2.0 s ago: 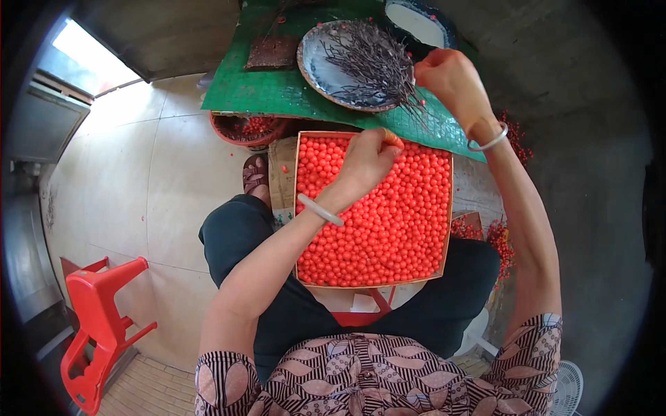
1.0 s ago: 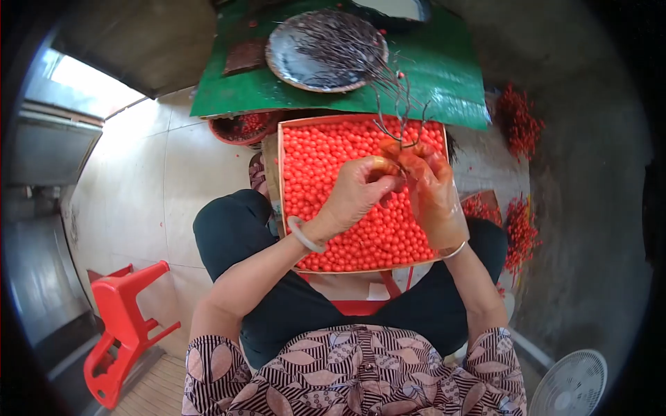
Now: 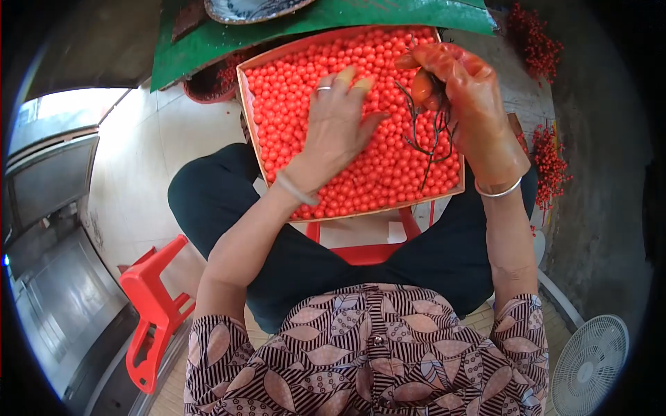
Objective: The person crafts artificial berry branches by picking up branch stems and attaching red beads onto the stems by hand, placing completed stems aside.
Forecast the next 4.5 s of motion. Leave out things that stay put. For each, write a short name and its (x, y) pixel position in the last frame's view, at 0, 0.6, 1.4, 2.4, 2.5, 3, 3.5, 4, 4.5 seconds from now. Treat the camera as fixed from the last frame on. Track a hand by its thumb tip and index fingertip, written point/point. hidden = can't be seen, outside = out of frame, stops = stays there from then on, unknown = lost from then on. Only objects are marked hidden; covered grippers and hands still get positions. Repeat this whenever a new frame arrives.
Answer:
dark forked branch stem: (430, 125) (422, 139) (398, 151) (386, 161) (389, 158) (395, 172) (393, 171) (386, 173) (388, 166)
handful of red beads: hidden (343, 109) (325, 112) (318, 110) (330, 114) (327, 123) (333, 128) stops
left hand: (377, 106)/(370, 84) (351, 89)/(359, 80) (341, 96)/(346, 85) (341, 93)/(345, 84) (327, 85)/(339, 82) (331, 86)/(341, 96) (336, 96)/(345, 101) (338, 92)/(344, 100) (335, 102)/(344, 97)
right hand: (432, 54)/(409, 66) (405, 82)/(393, 101) (380, 94)/(367, 107) (375, 98)/(367, 116) (378, 98)/(366, 112) (359, 124)/(355, 136) (357, 121)/(356, 128) (353, 119)/(353, 129) (360, 118)/(357, 120)

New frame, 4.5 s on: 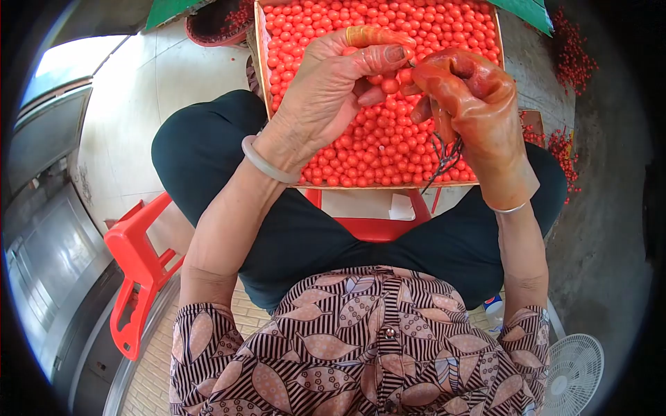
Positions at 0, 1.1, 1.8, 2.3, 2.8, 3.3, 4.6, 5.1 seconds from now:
dark forked branch stem: (445, 144) (444, 146) (423, 94) (435, 91) (431, 96) (430, 95) (425, 67) (424, 86)
handful of red beads: (385, 81) (387, 91) (346, 53) (372, 80) (369, 73) (376, 74) (369, 62) (376, 72)
left hand: (394, 50)/(402, 47) (413, 62)/(414, 55) (351, 6)/(360, 8) (390, 50)/(399, 46) (381, 44)/(390, 45) (394, 48)/(404, 45) (385, 29)/(394, 23) (387, 37)/(397, 36)
right hand: (423, 77)/(414, 78) (439, 71)/(435, 85) (476, 78)/(412, 65) (474, 63)/(431, 47) (438, 53)/(424, 62) (438, 58)/(429, 66) (440, 43)/(430, 48) (437, 52)/(423, 69)

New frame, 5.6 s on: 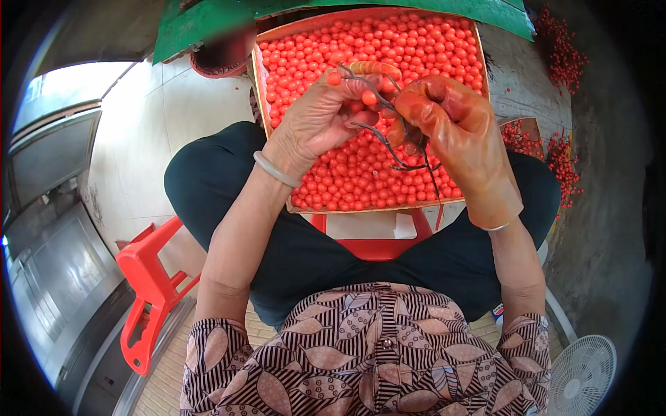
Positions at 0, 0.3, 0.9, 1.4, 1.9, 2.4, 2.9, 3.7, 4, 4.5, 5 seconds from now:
dark forked branch stem: (400, 127) (402, 126) (392, 131) (406, 128) (405, 119) (393, 99) (398, 103) (396, 114) (396, 106) (403, 132) (394, 113)
handful of red beads: (354, 106) (347, 106) (346, 111) (354, 104) (356, 101) (352, 90) (345, 83) (354, 92) (353, 91) (352, 111) (326, 94)
left hand: (365, 74)/(380, 70) (333, 70)/(378, 72) (362, 83)/(371, 72) (361, 71)/(364, 58) (370, 47)/(387, 54) (372, 70)/(381, 52) (367, 53)/(374, 43) (376, 54)/(380, 53) (368, 50)/(378, 49) (375, 74)/(389, 68) (341, 45)/(353, 40)
right hand: (410, 98)/(396, 106) (417, 103)/(407, 114) (406, 102)/(399, 111) (422, 86)/(404, 105) (425, 85)/(409, 106) (409, 71)/(402, 91) (412, 72)/(407, 75) (400, 81)/(404, 80) (406, 78)/(406, 76) (409, 97)/(405, 93) (462, 88)/(403, 84)

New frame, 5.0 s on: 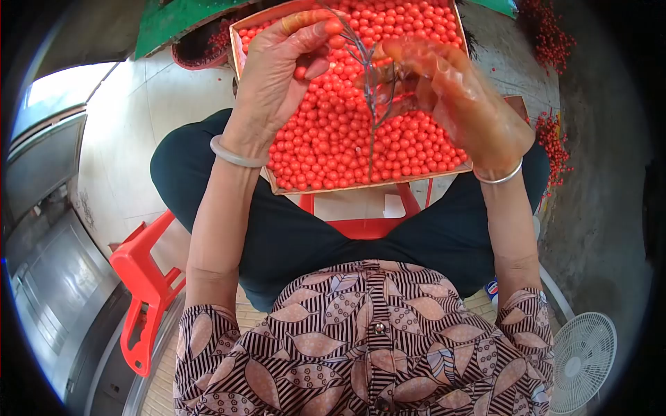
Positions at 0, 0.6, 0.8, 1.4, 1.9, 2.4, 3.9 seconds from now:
dark forked branch stem: (369, 83) (376, 52) (383, 56) (358, 79) (356, 81) (354, 99) (407, 49)
handful of red beads: (302, 71) (295, 65) (300, 66) (316, 67) hidden hidden hidden
left hand: (315, 23)/(327, 17) (301, 17)/(308, 5) (308, 20)/(306, 13) (332, 24)/(357, 17) (354, 42)/(365, 31) (350, 36)/(360, 27) (340, 34)/(345, 18)
right hand: (433, 51)/(377, 55) (414, 50)/(389, 54) (416, 41)/(400, 47) (403, 66)/(392, 76) (393, 68)/(388, 82) (385, 99)/(392, 98) (426, 55)/(385, 56)

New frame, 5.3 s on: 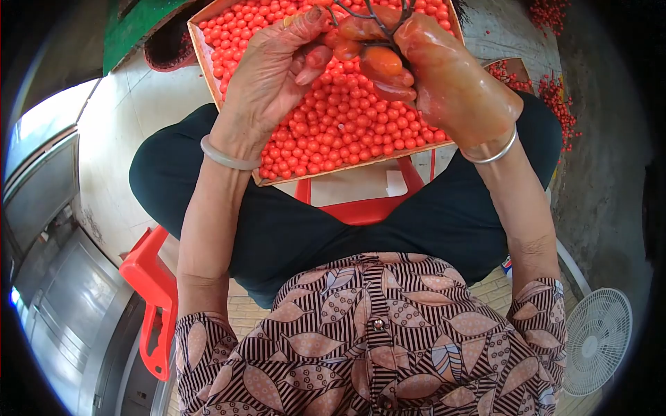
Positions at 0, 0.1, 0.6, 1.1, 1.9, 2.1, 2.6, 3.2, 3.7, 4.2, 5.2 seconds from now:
dark forked branch stem: (377, 19) (386, 14) (382, 17) (385, 22) outside outside outside outside outside outside (358, 0)
left hand: (311, 12)/(326, 9) (297, 12)/(312, 9) (276, 28)/(312, 7) (307, 17)/(327, 18) (325, 11)/(340, 8) (308, 6)/(322, 4) (298, 2)/(311, 3) (291, 1)/outside (255, 6)/(282, 13) (290, 22)/(306, 6) (292, 6)/outside
right hand: (382, 23)/(348, 47) (390, 12)/(354, 28) (384, 27)/(340, 31) (381, 46)/(397, 66) (383, 21)/(344, 39) (385, 2)/(337, 22) outside outside outside outside/(359, 2) outside/(391, 19)

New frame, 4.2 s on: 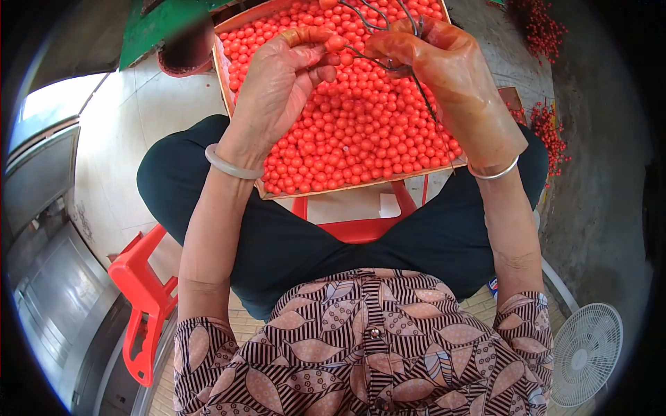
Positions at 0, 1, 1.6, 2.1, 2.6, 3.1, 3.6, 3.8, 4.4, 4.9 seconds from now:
dark forked branch stem: (387, 31) (380, 38) (372, 50) (370, 53) (370, 52) (367, 56) (364, 62) (362, 65) (358, 68) (355, 73)
left hand: (314, 48)/(328, 34) (321, 34)/(325, 22) (331, 46)/(335, 36) (334, 52)/(341, 44) (336, 49)/(338, 44) (337, 53)/(341, 47) (332, 55)/(337, 44) (334, 56)/(340, 46) (336, 61)/(340, 52) (339, 61)/(341, 51)
right hand: (392, 35)/(379, 37) (382, 38)/(406, 59) (366, 48)/(392, 69) (359, 56)/(387, 72) (357, 65)/(381, 65) (355, 69)/(377, 70) (352, 78)/(374, 72) (347, 82)/(370, 77) (351, 84)/(367, 71) (349, 92)/(369, 88)

